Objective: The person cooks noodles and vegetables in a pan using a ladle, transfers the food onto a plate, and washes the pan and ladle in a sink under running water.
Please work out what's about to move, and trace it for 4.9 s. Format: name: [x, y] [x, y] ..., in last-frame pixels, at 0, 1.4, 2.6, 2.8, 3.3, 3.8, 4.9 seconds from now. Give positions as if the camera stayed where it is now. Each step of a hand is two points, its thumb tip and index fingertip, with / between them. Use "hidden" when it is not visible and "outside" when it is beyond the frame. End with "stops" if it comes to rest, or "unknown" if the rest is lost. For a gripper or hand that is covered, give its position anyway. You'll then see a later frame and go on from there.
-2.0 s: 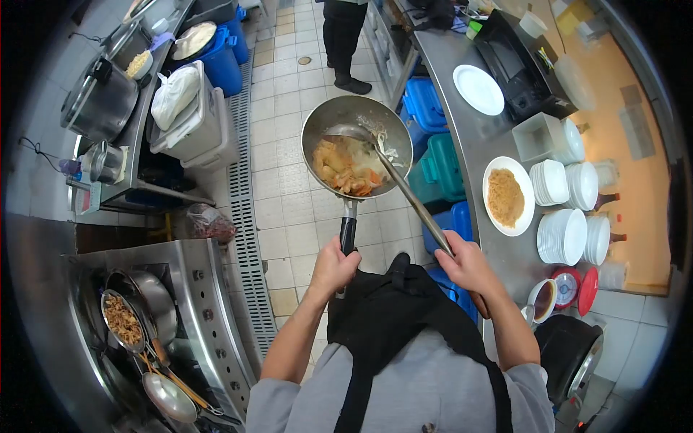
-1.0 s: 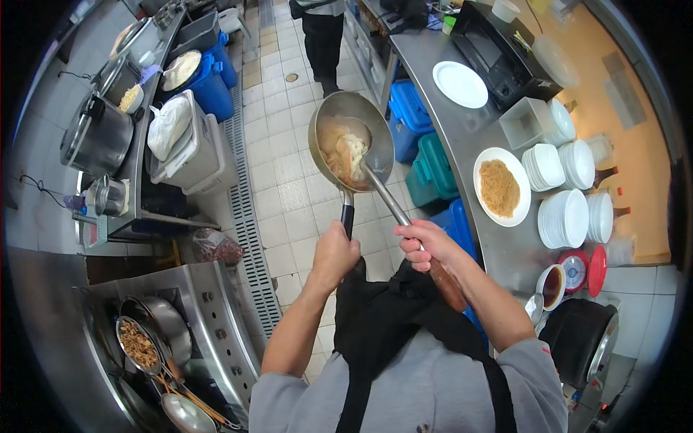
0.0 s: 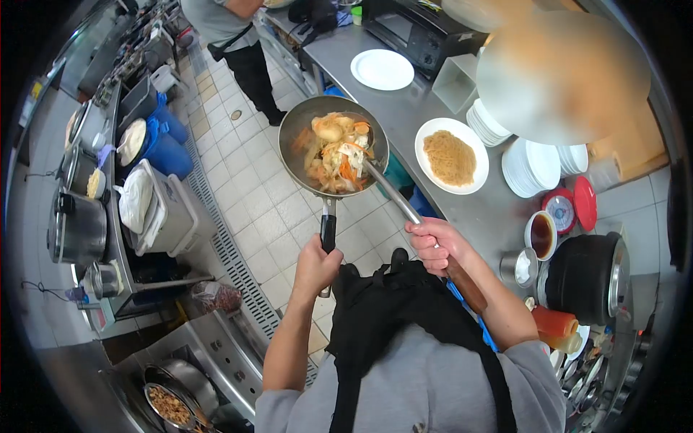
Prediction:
metal frying pan with black handle: [334, 149] [397, 135] [430, 123] [432, 122] [437, 123] [436, 114] [457, 110]
long steel ladle with wooden handle: [392, 193] [490, 190] [490, 205] [495, 202] [499, 185] [476, 187] [490, 175]
stir-fried vegetables and noodles: [338, 154] [414, 145] [438, 132] [439, 131] [444, 132] [460, 124] [487, 137]
left hand: [334, 250]/[327, 252] [381, 226]/[376, 222] [405, 208]/[400, 204] [404, 208]/[399, 203] [399, 214]/[393, 212] [387, 201]/[378, 198] [388, 200]/[382, 193]
right hand: [414, 223]/[418, 229] [491, 228]/[489, 226] [488, 243]/[489, 240] [494, 241]/[496, 239] [502, 230]/[502, 224] [502, 236]/[505, 218] [524, 224]/[524, 202]

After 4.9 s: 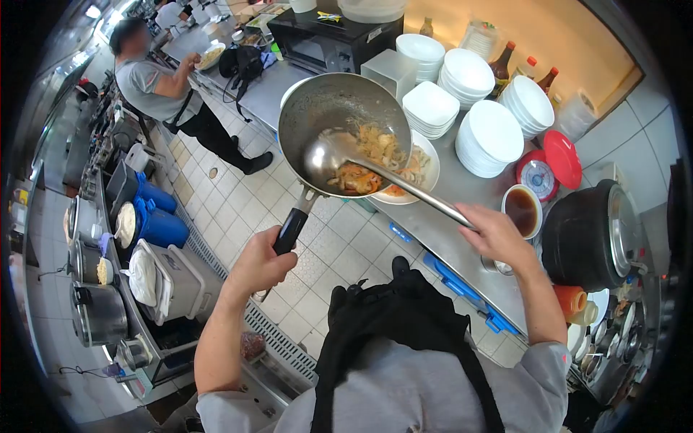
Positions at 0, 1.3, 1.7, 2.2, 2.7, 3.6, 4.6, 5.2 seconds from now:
metal frying pan with black handle: [343, 139] [370, 119] [379, 119] [390, 115] [392, 114] [371, 102] [363, 133] [500, 323]
long steel ladle with wooden handle: [409, 187] [446, 166] [438, 190] [437, 196] [431, 196] [431, 174] [482, 204] [525, 386]
stir-fried vegetables and noodles: [370, 160] [389, 157] [394, 166] [393, 172] [406, 179] stops
left hand: [294, 255]/[291, 248] [322, 229]/[313, 224] [332, 221]/[324, 213] [337, 212]/[330, 204] [336, 209]/[330, 200] [320, 212]/[312, 202] [307, 251]/[304, 246] [371, 348]/[375, 339]
right hand: [465, 227]/[458, 204] [462, 212]/[466, 195] [460, 240]/[462, 222] [455, 247]/[462, 230] [449, 246]/[454, 228] [451, 235]/[456, 216] [458, 301]/[453, 288] [449, 428]/[450, 423]

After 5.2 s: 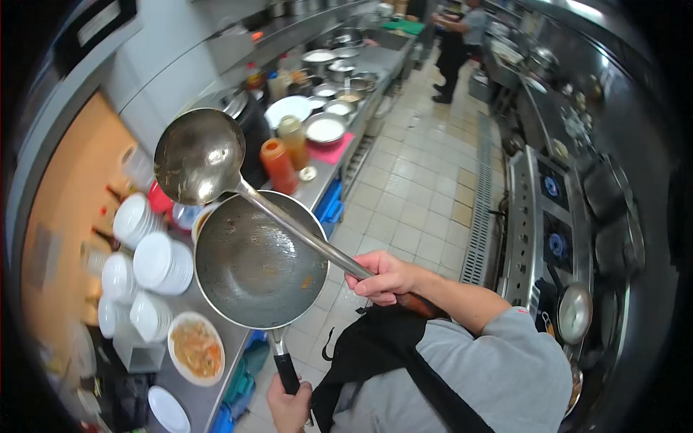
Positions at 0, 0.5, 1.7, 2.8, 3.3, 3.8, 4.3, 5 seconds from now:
metal frying pan with black handle: [261, 262] [386, 171] [442, 95] [483, 80] [539, 89] [555, 116] [553, 147] [553, 144]
long steel ladle with wooden handle: [292, 225] [468, 151] [514, 99] [538, 96] [554, 112] [563, 124] [569, 131] [564, 131]
left hand: [305, 377]/[299, 374] [403, 253]/[398, 249] [438, 101]/[437, 101] [485, 77]/[483, 78] [527, 81]/[526, 81] [548, 107]/[546, 106] [541, 125]/[540, 126] [585, 150]/[584, 151]
right hand: [359, 287]/[359, 285] [487, 196]/[486, 199] [514, 108]/[514, 112] [534, 98]/[534, 100] [544, 106]/[544, 108] [556, 119]/[556, 120] [560, 120]/[560, 121] [561, 121]/[563, 123]

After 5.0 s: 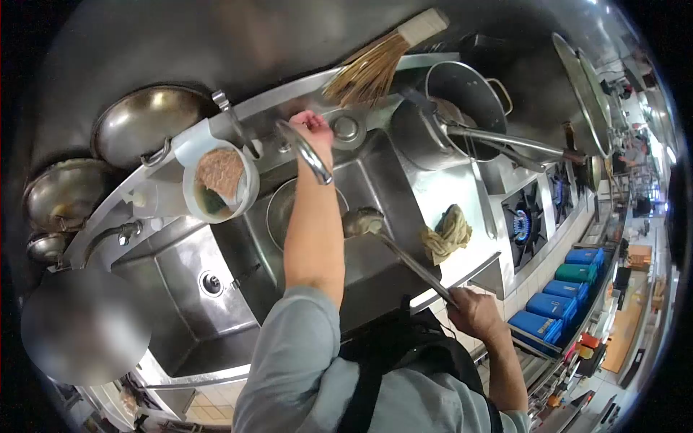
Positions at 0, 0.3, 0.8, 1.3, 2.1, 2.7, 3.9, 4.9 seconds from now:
long steel ladle with wooden handle: [406, 258] [398, 251] [410, 256] [396, 281] [404, 286] [418, 299] [434, 284] [419, 273]
chrome faucet handle: [306, 127] [291, 137] stops
left hand: [301, 108]/[300, 111] [326, 152]/[324, 147] [338, 185]/[347, 191] [353, 171]/[343, 151] [341, 197]/[328, 197] [353, 212]/[359, 199] [368, 175]/[357, 172] [344, 211]/[325, 195]
right hand: [453, 303]/[454, 293] [450, 293]/[451, 282] [469, 297]/[470, 288] [415, 319]/[407, 312] [422, 335]/[422, 334] [441, 346]/[441, 335] [448, 341]/[446, 326] [444, 341]/[440, 330]

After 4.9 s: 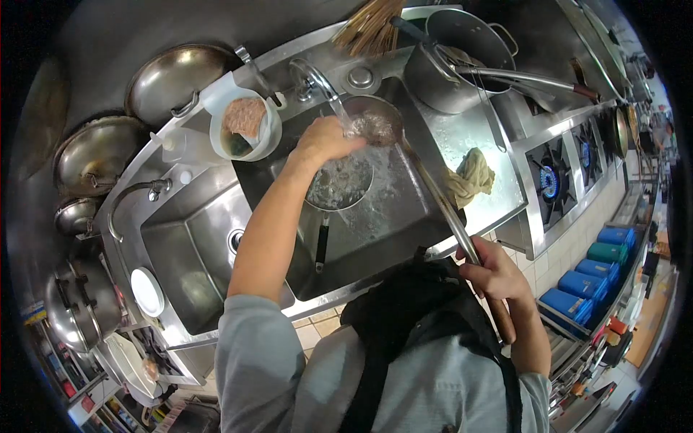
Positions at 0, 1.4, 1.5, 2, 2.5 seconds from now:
metal frying pan with black handle: [338, 181] [332, 170] [330, 168] [348, 168] [352, 160]
long steel ladle with wooden handle: [433, 193] [516, 93] [492, 100] stops
left hand: [359, 141]/[342, 130] [349, 234]/[346, 240] [352, 222]/[354, 232] [324, 180]/[324, 177] [247, 119]/[247, 109]
right hand: [464, 270]/[459, 259] [558, 152]/[544, 135] [548, 170]/[531, 153] [386, 193]/[377, 209] [376, 203]/[375, 205]

